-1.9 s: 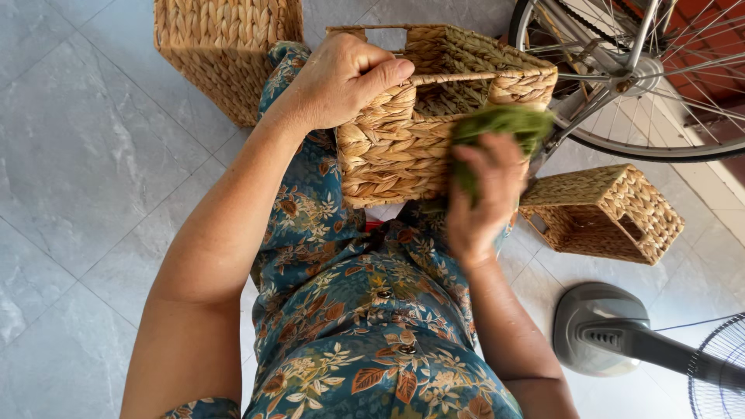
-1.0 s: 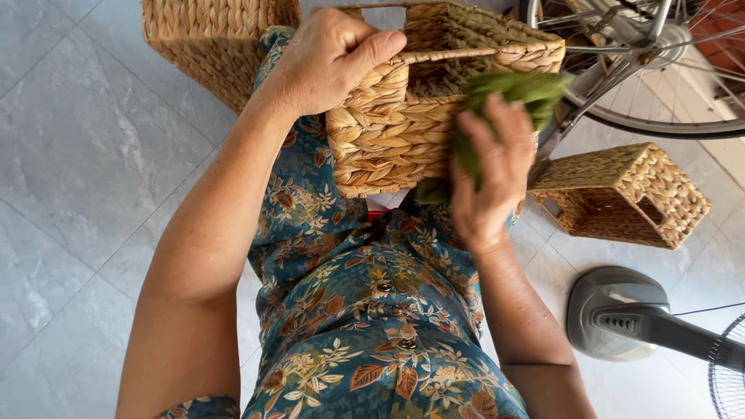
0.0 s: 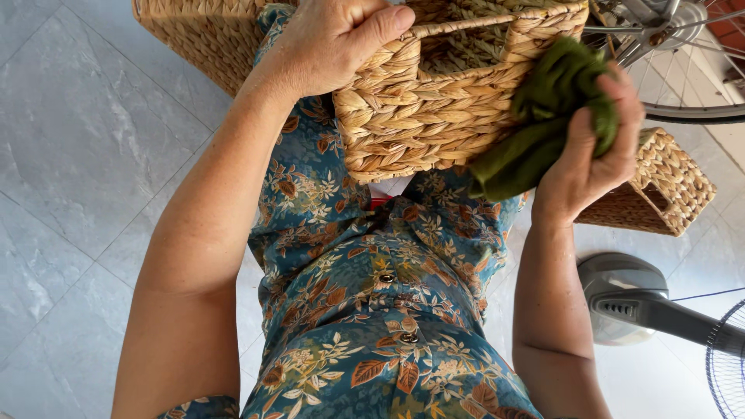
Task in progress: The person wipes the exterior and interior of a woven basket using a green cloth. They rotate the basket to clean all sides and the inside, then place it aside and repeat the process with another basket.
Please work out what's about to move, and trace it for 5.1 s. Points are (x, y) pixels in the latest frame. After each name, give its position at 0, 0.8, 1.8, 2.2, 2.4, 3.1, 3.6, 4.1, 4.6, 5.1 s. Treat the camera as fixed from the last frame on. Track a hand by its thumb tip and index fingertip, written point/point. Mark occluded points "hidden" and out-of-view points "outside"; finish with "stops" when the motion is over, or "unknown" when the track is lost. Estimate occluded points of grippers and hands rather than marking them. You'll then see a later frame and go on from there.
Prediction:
medium woven basket: (452, 81) (441, 80) (456, 74) (448, 81) (426, 91) (421, 89) (430, 94) stops
green cloth: (547, 116) (475, 116) (427, 137) (525, 110) (400, 126) (539, 148) (549, 149) (536, 131) (506, 111) (520, 124)
left hand: (403, 15)/(389, 40) (400, 26)/(370, 56) (408, 24)/(400, 42) (405, 23)/(387, 49) (384, 3)/(363, 33) (385, 26)/(375, 47) (393, 24)/(381, 43) (397, 24)/(384, 43) (394, 23)/(382, 44) (387, 18)/(375, 44)
right hand: (583, 106)/(600, 81) (488, 120)/(477, 84) (430, 169)/(409, 157) (498, 137)/(501, 118) (372, 180)/(360, 158) (560, 144)/(586, 118) (564, 153)/(576, 116) (527, 137)/(532, 109) (476, 153)/(483, 124) (496, 158)/(505, 127)

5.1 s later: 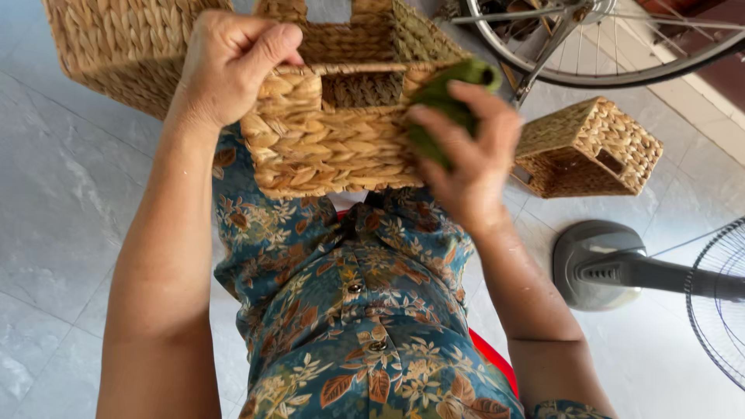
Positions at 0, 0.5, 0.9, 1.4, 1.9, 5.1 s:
medium woven basket: (355, 95) (359, 94) (354, 93) (334, 89) (312, 80) hidden
green cloth: (448, 111) (480, 136) (473, 110) (302, 139) (329, 145) (373, 168)
left hand: (295, 37)/(294, 62) (300, 35)/(299, 60) (276, 29)/(284, 60) (214, 8)/(275, 52) (188, 11)/(252, 37) unknown
right hand: (436, 147)/(433, 117) (462, 135)/(475, 110) (461, 124)/(468, 106) (296, 150)/(289, 118) (324, 123)/(310, 90) (384, 185)/(377, 153)

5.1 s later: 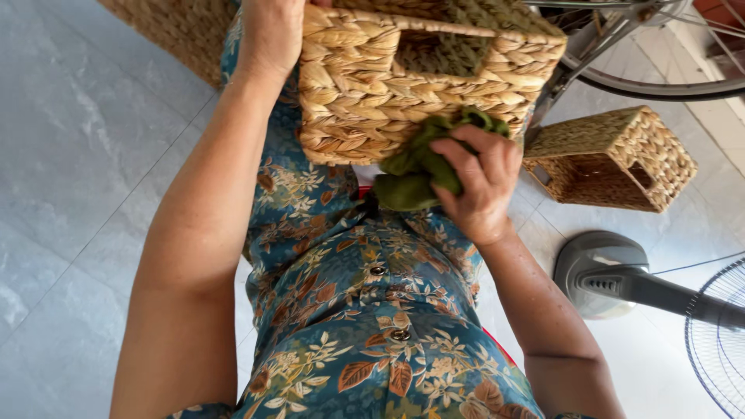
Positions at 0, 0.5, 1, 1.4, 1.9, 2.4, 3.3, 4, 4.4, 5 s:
medium woven basket: hidden hidden (409, 74) (406, 89) (347, 83) (385, 121) (404, 113) (413, 108) (412, 101) (419, 98)
green cloth: (431, 157) (531, 177) (481, 192) (483, 197) (516, 194) (545, 224) (526, 223) (386, 89) (513, 111) (349, 126)
right hand: (435, 176)/(441, 143) (561, 164)/(570, 140) (502, 163)/(511, 138) (503, 168)/(513, 144) (549, 179)/(554, 158) (590, 188)/(593, 135) (541, 192)/(561, 157) (400, 125)/(375, 81) (507, 147)/(507, 96) (359, 175)/(337, 142)

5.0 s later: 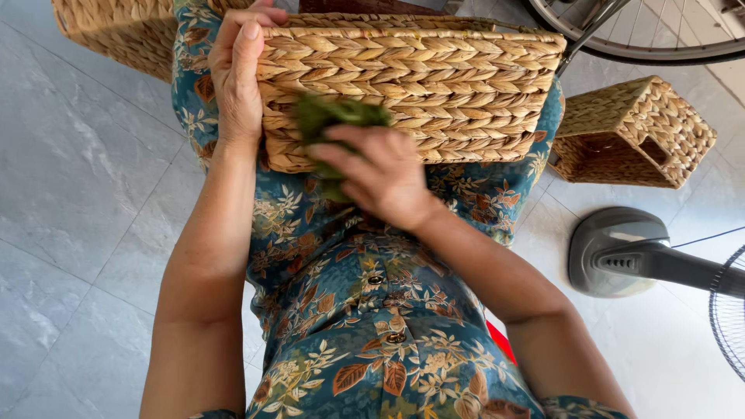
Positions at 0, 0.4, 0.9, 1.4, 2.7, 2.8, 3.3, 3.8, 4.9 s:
medium woven basket: (405, 93) (404, 98) (393, 95) (388, 105) (367, 100) (367, 100) (367, 100) (374, 110) (381, 82)
green cloth: (335, 134) (489, 127) (416, 78) (414, 98) (272, 201) (210, 219) (199, 201) (204, 202) (213, 192)
small woven basket: (631, 133) (631, 133) (631, 133) (634, 163) (659, 177) (633, 182) (595, 187) stops
left hand: (251, 29)/(273, 34) (256, 35)/(276, 37) (397, 115)/(377, 43) (410, 124)/(371, 40) (224, 165)/(216, 145) (154, 170)/(164, 150) (148, 162)/(167, 133) (156, 165)/(163, 136) (171, 156)/(172, 112)
right hand: (352, 181)/(324, 152) (502, 147)/(510, 105) (549, 105)/(569, 81) (658, 175)/(633, 176) (675, 203)/(683, 191) (644, 199)/(648, 188) (617, 124)/(596, 108) (578, 2)/(536, 50) (549, 5)/(527, 47)

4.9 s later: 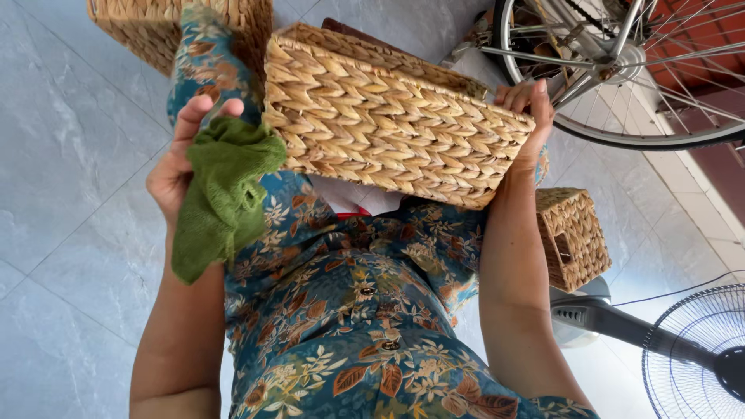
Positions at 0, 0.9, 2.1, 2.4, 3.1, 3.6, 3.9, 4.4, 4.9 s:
medium woven basket: (390, 116) (390, 108) (404, 115) (405, 114) (412, 107) (406, 113) (404, 112) (396, 116) (407, 125)
green cloth: (223, 189) (483, 129) (411, 115) (355, 108) (391, 138) (443, 160) (493, 165) (344, 127) (504, 152)
left hand: (192, 148)/(203, 108) (286, 22)/outside (281, 22)/(300, 38) (288, 22)/(302, 37) (278, 27)/(297, 28) (280, 29)/(298, 35) (278, 27)/(296, 34) (281, 20)/(297, 36) (294, 31)/(306, 47)
right hand: (543, 79)/(522, 110) (489, 150)/(515, 126) (391, 138)/(383, 114) (345, 155)/(325, 114) (366, 178)/(350, 158) (441, 198)/(423, 181) (487, 200)/(476, 181) (333, 170)/(316, 123) (524, 162)/(528, 136)

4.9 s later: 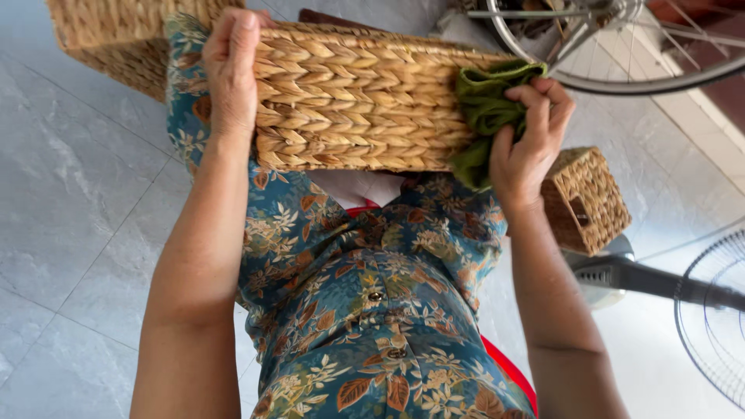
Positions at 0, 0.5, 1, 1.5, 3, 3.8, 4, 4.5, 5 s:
medium woven basket: (390, 102) (366, 91) (358, 112) (394, 127) (390, 121) (392, 127) (391, 117) (385, 77) (385, 74)
green cloth: (491, 116) (331, 75) (492, 116) (286, 113) (447, 135) (299, 134) (392, 143) (314, 128) (413, 138)
left hand: (244, 21)/(262, 36) (221, 19)/(242, 26) (226, 36)/(244, 40) (243, 39)/(273, 52) (251, 37)/(277, 51) (250, 42)/(273, 53) (247, 33)/(271, 44) outside/(255, 14) outside
right hand: (515, 124)/(514, 95) (316, 108)/(297, 69) (501, 137)/(508, 104) (272, 146)/(251, 109) (461, 147)/(455, 112) (303, 180)/(275, 149) (419, 171)/(404, 140) (329, 173)/(303, 147) (442, 156)/(430, 132)

